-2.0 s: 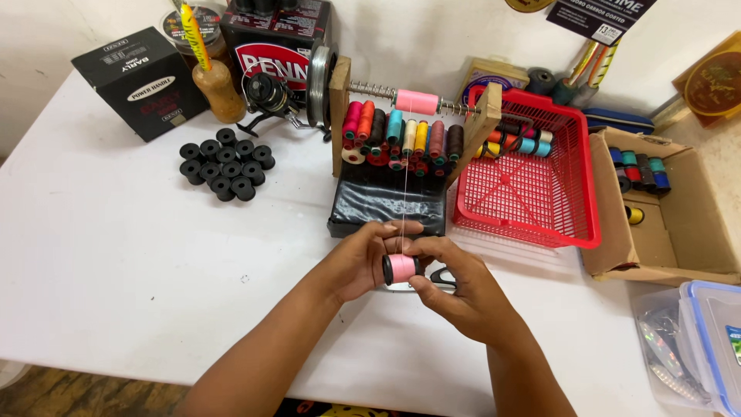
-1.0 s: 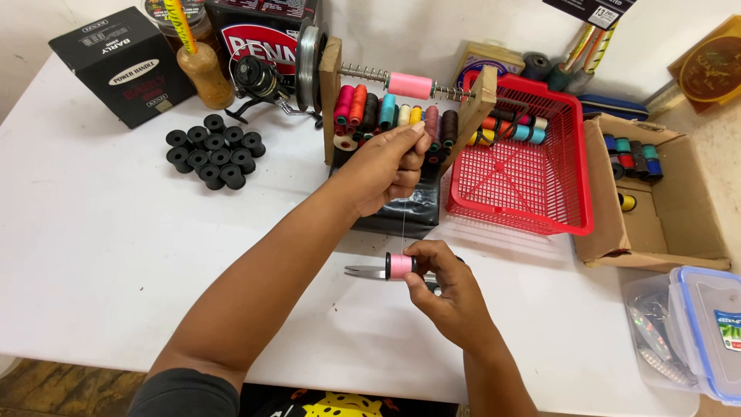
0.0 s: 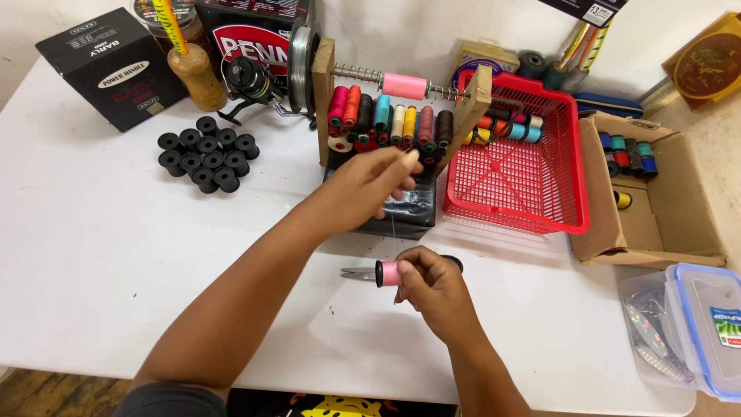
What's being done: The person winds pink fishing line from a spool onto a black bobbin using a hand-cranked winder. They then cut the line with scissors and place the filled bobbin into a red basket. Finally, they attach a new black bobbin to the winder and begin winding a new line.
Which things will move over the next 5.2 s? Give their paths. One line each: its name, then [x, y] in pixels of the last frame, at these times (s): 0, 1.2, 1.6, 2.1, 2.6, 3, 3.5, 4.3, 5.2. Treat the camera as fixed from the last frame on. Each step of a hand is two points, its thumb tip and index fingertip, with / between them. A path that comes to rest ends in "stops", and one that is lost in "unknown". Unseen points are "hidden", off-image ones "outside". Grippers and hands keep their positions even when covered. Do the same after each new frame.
black bobbin wound with pink line: [389, 273] [355, 306] [349, 309] [342, 310] [342, 310] [341, 313] [340, 313] [323, 283] [325, 277]
black-handled scissors: [373, 273] [415, 280] [429, 286] [466, 309] [435, 329] [408, 318] [393, 294] [395, 287] [396, 285]
strand of pink fishing line: [393, 226] [380, 214] [377, 214] [374, 217] [375, 216] [375, 215] [379, 209] [379, 202] [379, 202]
left hand: [412, 156]/[419, 179] [350, 303]/[366, 292] [341, 304]/[359, 293] [333, 303]/[343, 297] [333, 301]/[343, 296] [333, 304]/[343, 298] [332, 305]/[342, 298] [319, 297]/[317, 269] [328, 295]/[325, 272]
right hand: [401, 265]/[391, 271] [447, 295]/[430, 269] [468, 310]/[447, 289] [456, 342]/[459, 304] [453, 380]/[426, 336] [418, 366]/[400, 325] [398, 332]/[391, 306] [421, 304]/[403, 279] [321, 294]/[324, 289]

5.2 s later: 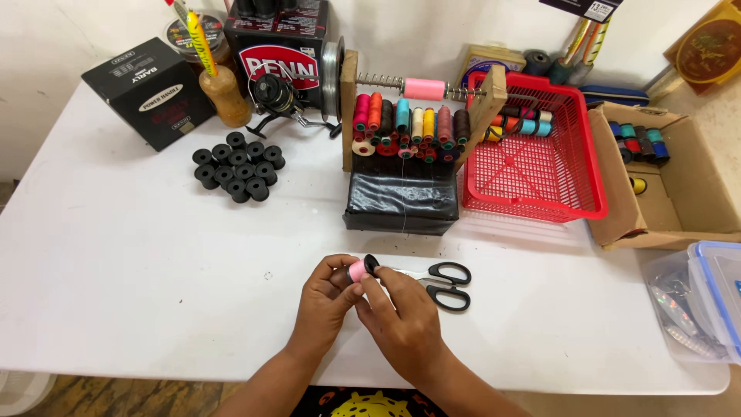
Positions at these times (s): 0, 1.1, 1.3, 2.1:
black bobbin wound with pink line: [361, 269] [520, 170] [534, 137] hidden
left hand: [364, 286]/[359, 266] [379, 300]/[373, 252] [387, 301]/[376, 251] [405, 312]/[399, 267]
right hand: [359, 284]/[363, 277] [513, 190]/[540, 162] [527, 142]/[544, 139] [501, 138]/[531, 122]

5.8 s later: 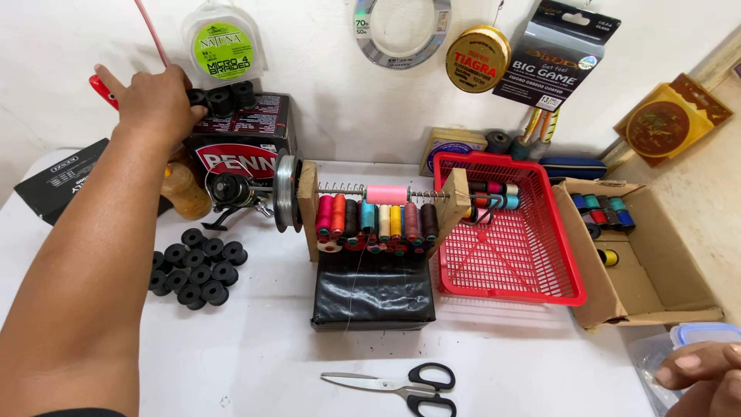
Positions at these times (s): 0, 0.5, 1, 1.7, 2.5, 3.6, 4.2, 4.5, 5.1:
empty black bobbin: [197, 102] [111, 67] [289, 347] [455, 339] [424, 367] [444, 335] [595, 315] [601, 312] [630, 315]
strand of pink fishing line: [353, 295] [353, 295] [353, 295] [353, 295] [353, 295] [353, 295] [353, 295] [353, 295] [347, 314]
left hand: [204, 110]/[184, 95] [133, 80]/[88, 46] [293, 317]/[237, 265] [439, 352]/[441, 315] [408, 375]/[406, 318] [430, 336]/[430, 301] [332, 311]/[330, 298] [341, 290]/[337, 285] [357, 288]/[354, 296]

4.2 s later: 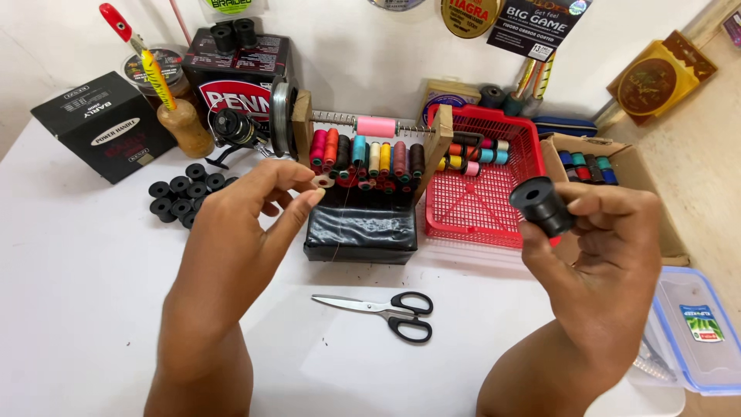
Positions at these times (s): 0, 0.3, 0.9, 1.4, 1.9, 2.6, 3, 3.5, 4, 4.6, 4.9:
empty black bobbin: [542, 206] [545, 199] [572, 207] [565, 205] [548, 201] [375, 194] [380, 210] [380, 213] [380, 202] [372, 207] [371, 213]
strand of pink fishing line: [344, 220] [344, 220] [337, 241] [349, 192] [362, 198] [341, 182] [366, 197] [364, 208] [365, 191] stops
left hand: [316, 194]/[315, 188] [330, 207]/[326, 205] [347, 218]/[344, 225] [344, 202]/[337, 205] [360, 205]/[353, 215] [339, 174]/[346, 181] [363, 191]/[369, 189] [362, 189]/[365, 180] [364, 177]/[366, 168] [358, 165]/[359, 159] [364, 168]/[362, 161]
right hand: [525, 227]/[585, 209] [527, 220]/[579, 174] [551, 227]/[606, 184] [555, 223]/[583, 182] [543, 211]/[556, 184] [386, 208]/[382, 180] [386, 222]/[378, 195] [379, 228]/[374, 199] [370, 218]/[380, 187] [373, 223]/[378, 194] [375, 230]/[376, 197]

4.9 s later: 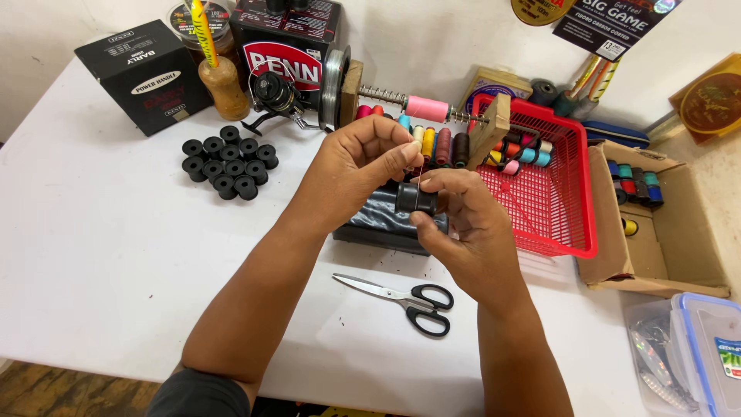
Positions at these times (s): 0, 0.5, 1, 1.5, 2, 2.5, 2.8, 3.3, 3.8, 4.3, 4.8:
empty black bobbin: [417, 199] [423, 203] [448, 201] [488, 171] [468, 172] [441, 179] [433, 191] [408, 204] [404, 213] stops
strand of pink fishing line: [419, 177] [422, 177] [440, 179] [457, 181] [409, 169] [407, 162] [406, 175] [404, 196] stops
left hand: [420, 150]/[417, 143] [419, 149]/[420, 151] [426, 165]/[454, 173] [433, 208]/[447, 184] [431, 219]/[443, 201] [423, 191]/[414, 210] [416, 182]/[410, 195] [407, 168]/[406, 176] [410, 174]/[411, 177] stops
right hand: [417, 217]/[425, 183] [421, 219]/[428, 189] [448, 217]/[461, 188] [499, 181]/[506, 160] [477, 180]/[484, 160] [443, 188]/[452, 172] [424, 199]/[429, 181] [408, 217]/[408, 196] [403, 229]/[407, 203] [403, 228]/[407, 212] [404, 231]/[409, 218]

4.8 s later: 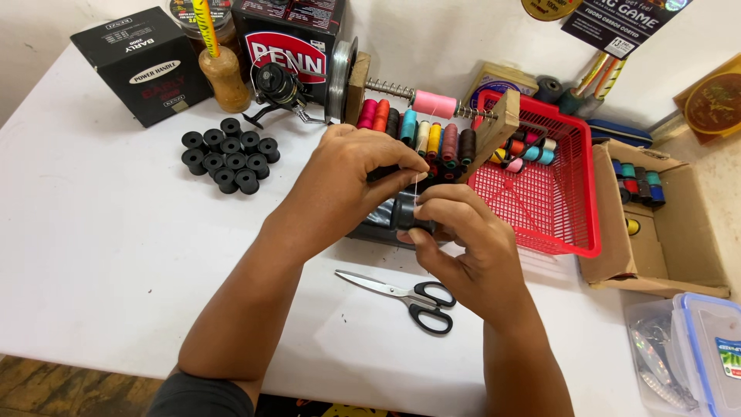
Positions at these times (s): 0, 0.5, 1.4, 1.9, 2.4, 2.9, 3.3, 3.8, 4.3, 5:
empty black bobbin: [413, 213] [443, 217] [487, 167] [434, 178] [416, 203] [401, 211] [403, 219] [400, 218] [409, 220] [541, 172]
strand of pink fishing line: [417, 190] [432, 183] [433, 182] [416, 168] [411, 180] [406, 192] [409, 197] [406, 194] [410, 189] [457, 189]
left hand: [424, 174]/[425, 174] [422, 197]/[439, 171] [432, 245]/[441, 238] [424, 211]/[422, 213] [419, 179]/[418, 185] [409, 171]/[409, 172] [414, 176]/[416, 179] [406, 176]/[411, 177] [412, 173]/[414, 175] [430, 219]/[433, 205]
right hand: [414, 229]/[420, 216] [451, 234]/[466, 217] [495, 170]/[505, 163] [440, 188]/[449, 176] [411, 212]/[410, 197] [404, 227]/[408, 209] [406, 239]/[426, 203] [400, 234]/[410, 203] [411, 237]/[421, 213] [556, 184]/[560, 169]

